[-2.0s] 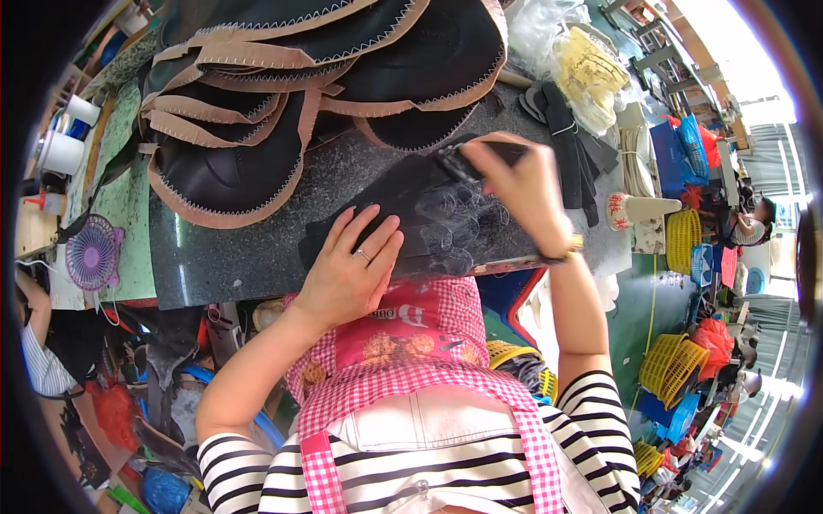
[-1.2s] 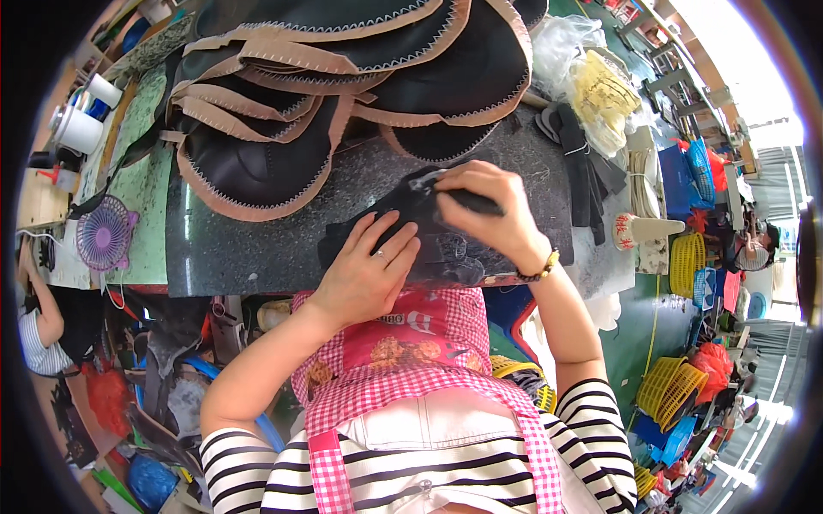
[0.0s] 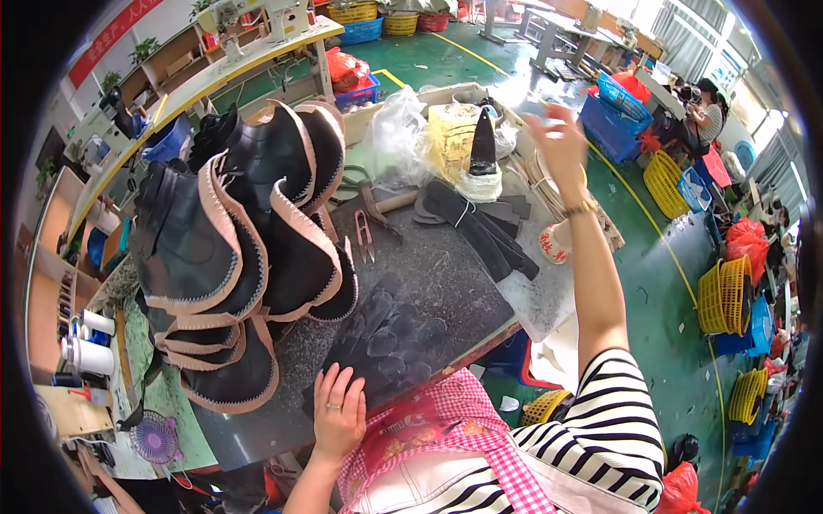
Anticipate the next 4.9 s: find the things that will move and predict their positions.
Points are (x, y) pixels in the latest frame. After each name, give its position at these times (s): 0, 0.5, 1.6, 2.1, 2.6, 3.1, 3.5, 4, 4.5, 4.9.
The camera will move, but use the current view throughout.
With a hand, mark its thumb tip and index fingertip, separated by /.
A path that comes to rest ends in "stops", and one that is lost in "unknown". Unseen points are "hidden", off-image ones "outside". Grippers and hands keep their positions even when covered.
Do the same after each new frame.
paper cup with white cone top: (557, 242) (582, 258) (485, 159) (455, 98) (447, 94) (446, 92) stops
bunch of black leather strips: (379, 341) (379, 341) (379, 341) (379, 341) (379, 341) (384, 349) (411, 369) (467, 229) (476, 250) (460, 261)
left hand: (359, 395)/(360, 383) (356, 396)/(352, 397) (509, 226)/(493, 194) (497, 187)/(477, 166) (356, 395)/(328, 362) (364, 387)/(337, 370) (418, 401)/(408, 376) (504, 276)/(487, 254) (490, 280)/(473, 267) (407, 369)/(398, 352)
right hand: (533, 128)/(555, 120) (575, 238)/(586, 218) (486, 142)/(479, 144) (459, 146)/(452, 102) (457, 111)/(459, 82) (409, 433)/(393, 414) (414, 389)/(409, 365) (493, 247)/(475, 207) (504, 247)/(491, 209) (462, 235)/(446, 223)

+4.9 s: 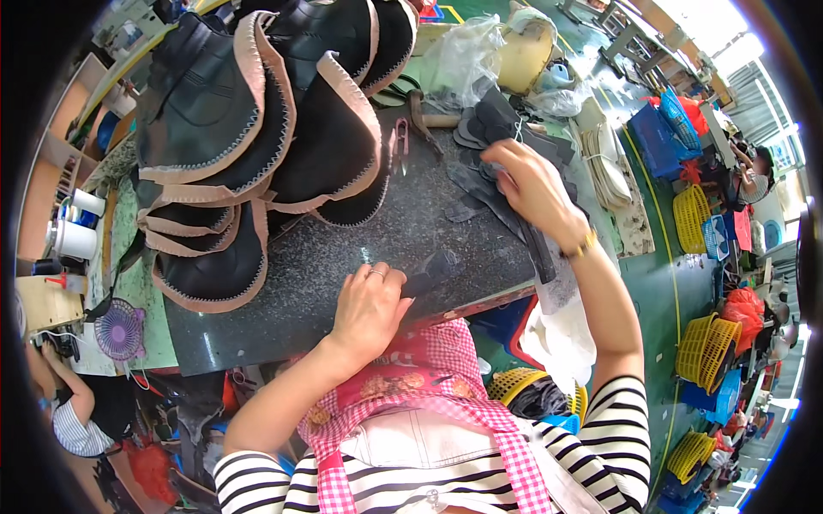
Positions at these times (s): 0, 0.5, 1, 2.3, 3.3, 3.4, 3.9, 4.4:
bunch of black leather strips: (502, 199) (517, 205) (514, 207) (489, 220) stops
hammer with wooden handle: (432, 121) (432, 121) (432, 121) outside (499, 297) (553, 302) (440, 297) (437, 321)
black leather strip: (418, 278) (399, 300) (397, 298) (381, 300) (458, 266) (526, 255) (388, 321) (367, 320)
left hand: (406, 302)/(402, 280) (385, 312)/(386, 292) (384, 314)/(386, 288) (368, 306)/(375, 290) (367, 326)/(348, 296) (411, 358)/(404, 328) (369, 328)/(350, 255) (355, 342)/(340, 310)
right hand: (504, 175)/(491, 158) (539, 200)/(539, 175) (540, 212)/(548, 191) outside (477, 319)/(493, 307) (528, 299)/(553, 288) (434, 320)/(444, 289) (437, 332)/(445, 312)

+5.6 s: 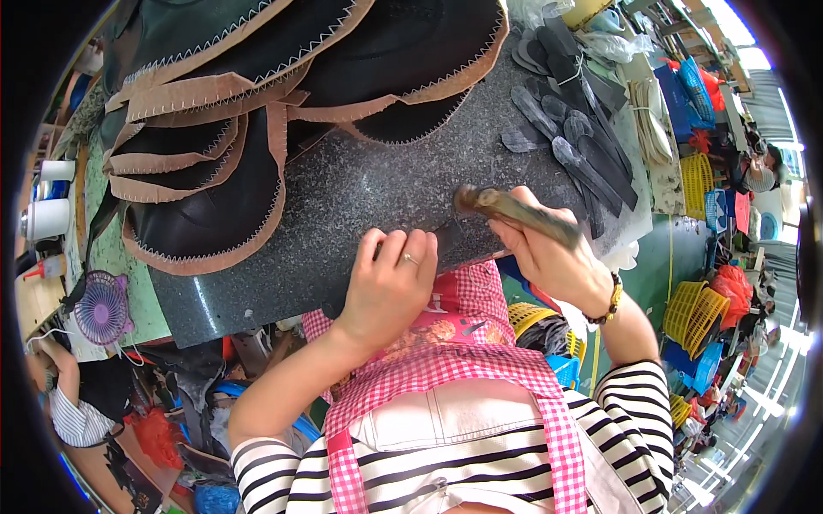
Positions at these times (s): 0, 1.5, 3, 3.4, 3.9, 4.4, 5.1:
hammer with wooden handle: (517, 215) (495, 218) (460, 229) (488, 224) (460, 247) (453, 248) (450, 234)
black leather strip: (450, 247) (429, 251) (401, 267) (422, 262) (405, 267) (411, 268) (416, 267)
left hand: (417, 266)/(427, 235) (403, 256)/(403, 250) (375, 262)/(372, 260) (391, 260)/(389, 250) (385, 265)/(380, 253) (384, 276)/(388, 257) (388, 275)/(388, 262)
right hand: (496, 237)/(488, 216) (469, 242)/(461, 225) (445, 257)/(427, 243) (464, 257)/(453, 242) (448, 268)/(437, 249) (437, 256)/(430, 241) (435, 256)/(432, 239)

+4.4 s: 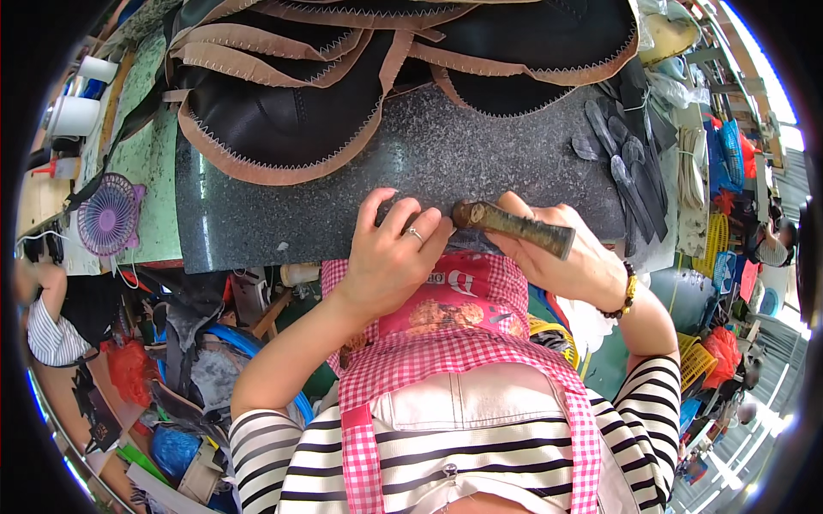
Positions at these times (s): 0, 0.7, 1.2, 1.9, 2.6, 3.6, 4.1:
hammer with wooden handle: (514, 226) (514, 213) (511, 204) (510, 217) (523, 212) (512, 212) (502, 222)

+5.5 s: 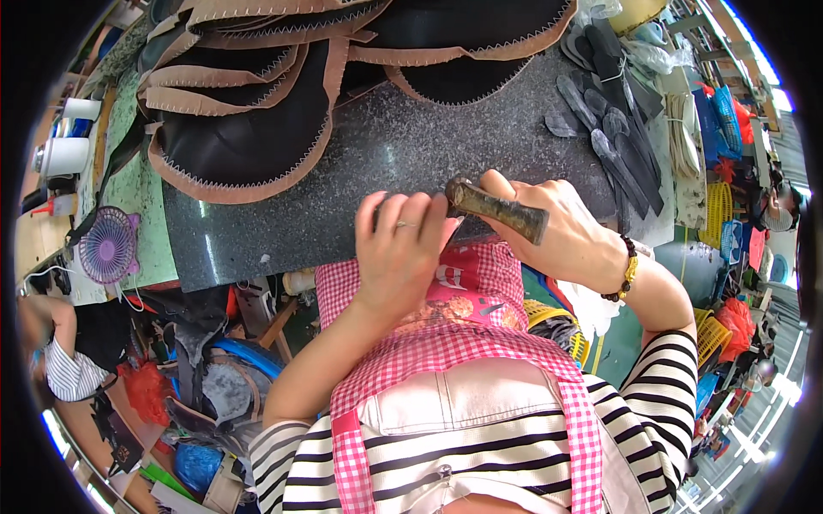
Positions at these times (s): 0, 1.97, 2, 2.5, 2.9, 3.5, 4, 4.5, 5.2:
hammer with wooden handle: (496, 209) (488, 182) (492, 177) (471, 199) (487, 204) (452, 221) (620, 167) (650, 163) (545, 232)
black leather strip: (460, 224) (430, 203) (430, 208) (414, 222) (428, 217) (434, 200) (411, 128) (397, 134) (397, 134)
black leather strip: hidden hidden hidden hidden hidden hidden hidden (607, 169) (422, 216)
left hand: (447, 225)/(442, 205) (406, 229)/(415, 206) (406, 232)/(415, 210) (393, 256)/(398, 238) (412, 233)/(413, 222) (395, 258)/(403, 240) (405, 159)/(396, 149) (589, 161)/(585, 135) (369, 252)/(352, 226)
right hand: (489, 214)/(490, 196) (478, 207)/(465, 197) (476, 205)/(461, 191) (448, 233)/(429, 208) (472, 217)/(473, 205) (447, 238)/(438, 216) (593, 176)/(589, 157) (640, 170)/(635, 167) (534, 239)/(539, 225)

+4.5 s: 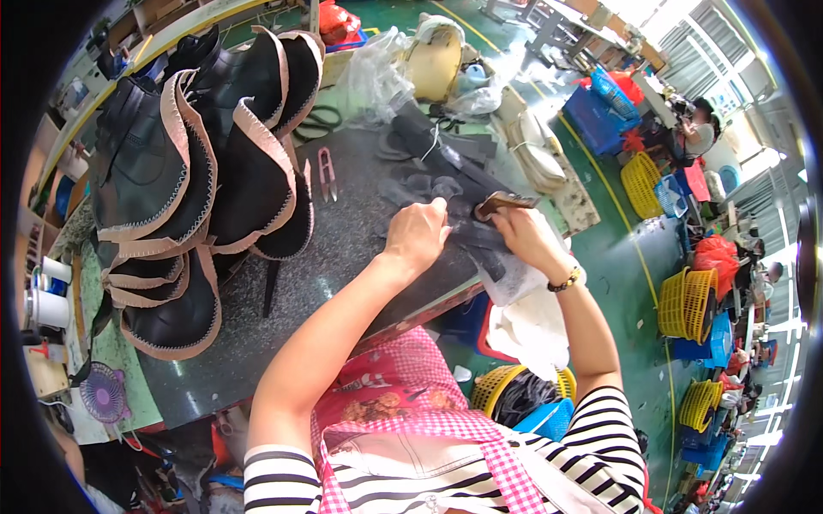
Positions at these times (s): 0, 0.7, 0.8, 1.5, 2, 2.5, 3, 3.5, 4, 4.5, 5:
hammer with wooden handle: (505, 204) (403, 321) (392, 319) (397, 307) (380, 272) (371, 293) (355, 320) (342, 335) (372, 307) (359, 328) (344, 341)
black leather strip: (468, 234) (316, 341) (314, 343) (354, 328) (351, 323) (339, 333) (320, 340) (315, 350) (340, 325) (335, 317) (328, 322)
left hand: (449, 236)/(437, 216) (287, 378)/(270, 362) (292, 379)/(272, 359) (338, 326)/(338, 301) (336, 333)/(334, 308) (325, 346)/(321, 324) (315, 364)/(311, 344) (311, 361)/(307, 354) (331, 349)/(326, 334) (323, 361)/(321, 347) (310, 364)/(307, 360)
right hand: (497, 217)/(496, 216) (396, 330)/(397, 317) (384, 333)/(388, 323) (386, 322)/(388, 310) (374, 295)/(370, 284) (362, 309)/(347, 291) (348, 332)/(343, 321) (340, 343)/(325, 336) (365, 321)/(359, 311) (353, 342)/(345, 331) (339, 355)/(322, 341)

